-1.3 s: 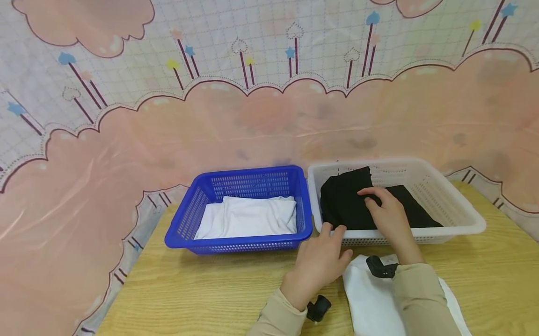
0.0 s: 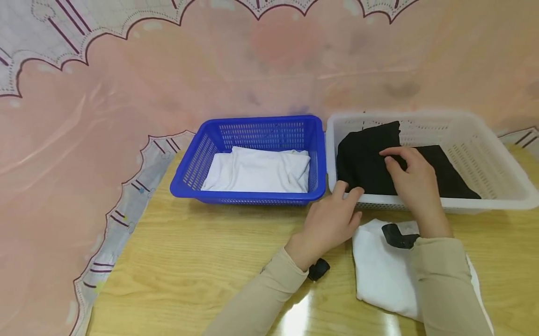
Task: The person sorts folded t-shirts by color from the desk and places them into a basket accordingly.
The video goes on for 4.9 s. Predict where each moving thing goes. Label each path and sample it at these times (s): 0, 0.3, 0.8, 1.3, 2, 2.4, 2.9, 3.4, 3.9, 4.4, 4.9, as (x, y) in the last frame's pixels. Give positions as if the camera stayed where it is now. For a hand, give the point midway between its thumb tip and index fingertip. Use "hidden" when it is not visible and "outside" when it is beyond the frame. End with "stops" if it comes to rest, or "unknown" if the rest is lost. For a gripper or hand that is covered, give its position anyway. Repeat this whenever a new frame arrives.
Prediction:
folded black t-shirt: (371, 161) (371, 161) (377, 161) (376, 165) (377, 171) (375, 174) stops
left hand: (354, 201) (354, 202) (354, 200) (352, 201) (352, 204) (354, 205) (358, 205) (349, 235) (334, 238) (332, 244) (333, 247)
right hand: (379, 154) (379, 157) (387, 157) (389, 157) (392, 157) (392, 154) (392, 154) (416, 184) (446, 234) (457, 247) (445, 255)

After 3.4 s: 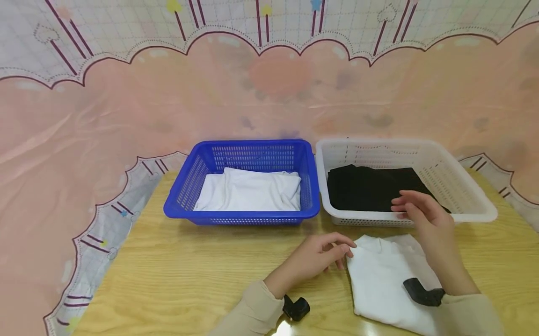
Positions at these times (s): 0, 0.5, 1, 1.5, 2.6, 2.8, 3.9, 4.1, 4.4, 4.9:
folded white t-shirt: (398, 284) (398, 284) (398, 284) (393, 278) (381, 278) (381, 278) (367, 278) stops
left hand: (346, 246) (331, 250) (330, 256) (330, 259) stops
right hand: (400, 197) (427, 241) (435, 254) (425, 262) (402, 264) (401, 264) (386, 262) stops

